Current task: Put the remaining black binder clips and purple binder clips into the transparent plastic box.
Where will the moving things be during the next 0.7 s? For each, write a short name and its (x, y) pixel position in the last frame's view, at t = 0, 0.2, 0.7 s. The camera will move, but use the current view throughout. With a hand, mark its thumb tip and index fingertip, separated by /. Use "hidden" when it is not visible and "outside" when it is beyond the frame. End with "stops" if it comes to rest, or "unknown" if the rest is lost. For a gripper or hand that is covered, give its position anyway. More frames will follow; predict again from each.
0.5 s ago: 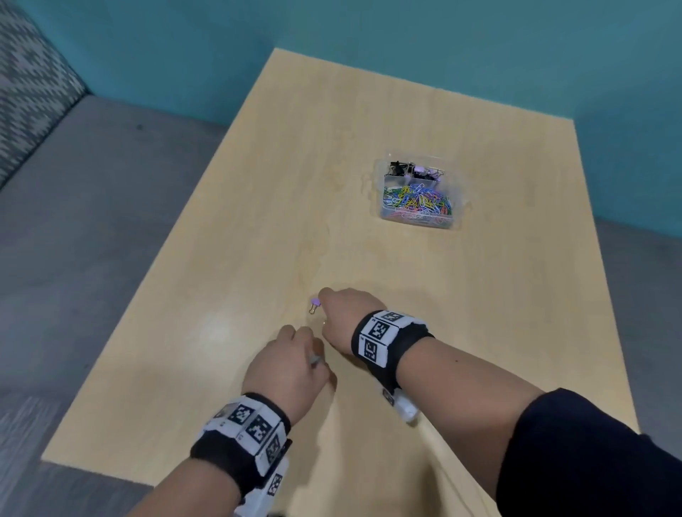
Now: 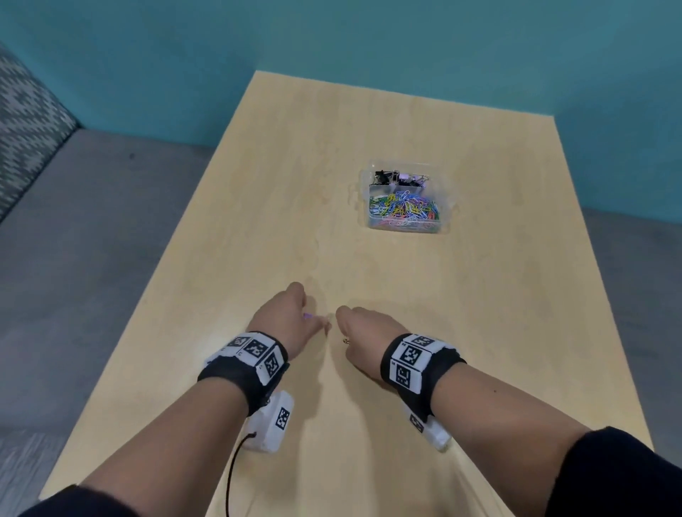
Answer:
small binder clip: (345, 340) (373, 287) (434, 171)
left hand: (321, 317)/(303, 309) (318, 313)/(309, 313) (330, 282)/(337, 282)
right hand: (360, 339)/(350, 335) (383, 316)/(372, 317) (443, 172)/(438, 162)

